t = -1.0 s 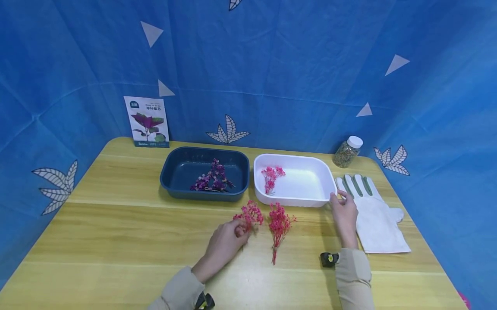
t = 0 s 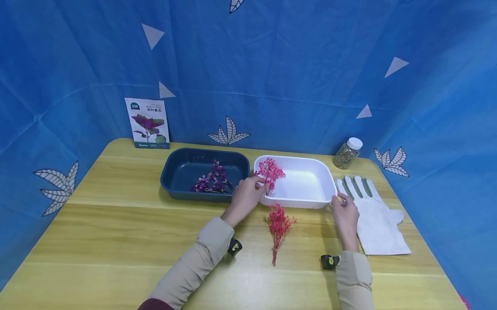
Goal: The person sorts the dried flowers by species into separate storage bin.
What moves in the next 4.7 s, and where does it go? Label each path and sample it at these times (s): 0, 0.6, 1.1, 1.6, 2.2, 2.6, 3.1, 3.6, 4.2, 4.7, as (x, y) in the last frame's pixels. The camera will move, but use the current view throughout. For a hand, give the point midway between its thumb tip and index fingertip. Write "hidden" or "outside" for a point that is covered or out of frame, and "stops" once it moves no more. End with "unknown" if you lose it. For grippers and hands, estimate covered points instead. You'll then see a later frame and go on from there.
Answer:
small pink dried flower sprig: (269, 171) (285, 190) stops
tied pink dried flower bunch: (279, 228) (279, 228) (279, 228) (279, 228) (279, 228) (279, 228) (279, 228) (279, 226) (293, 233) (298, 220)
left hand: (269, 184) (268, 181) (270, 185) (270, 196) (273, 219) (275, 230) (278, 240) (278, 243) (277, 242) (280, 227)

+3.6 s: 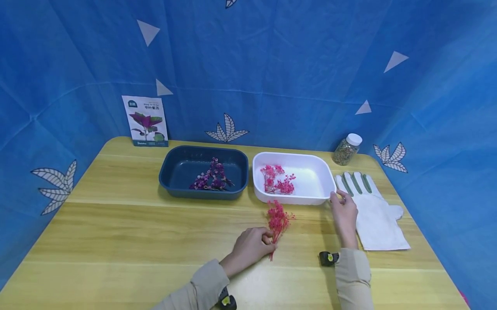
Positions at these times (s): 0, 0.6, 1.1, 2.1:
tied pink dried flower bunch: (278, 223) (292, 229) (296, 217) (281, 178)
left hand: (277, 240) (276, 239) (278, 224) (273, 177)

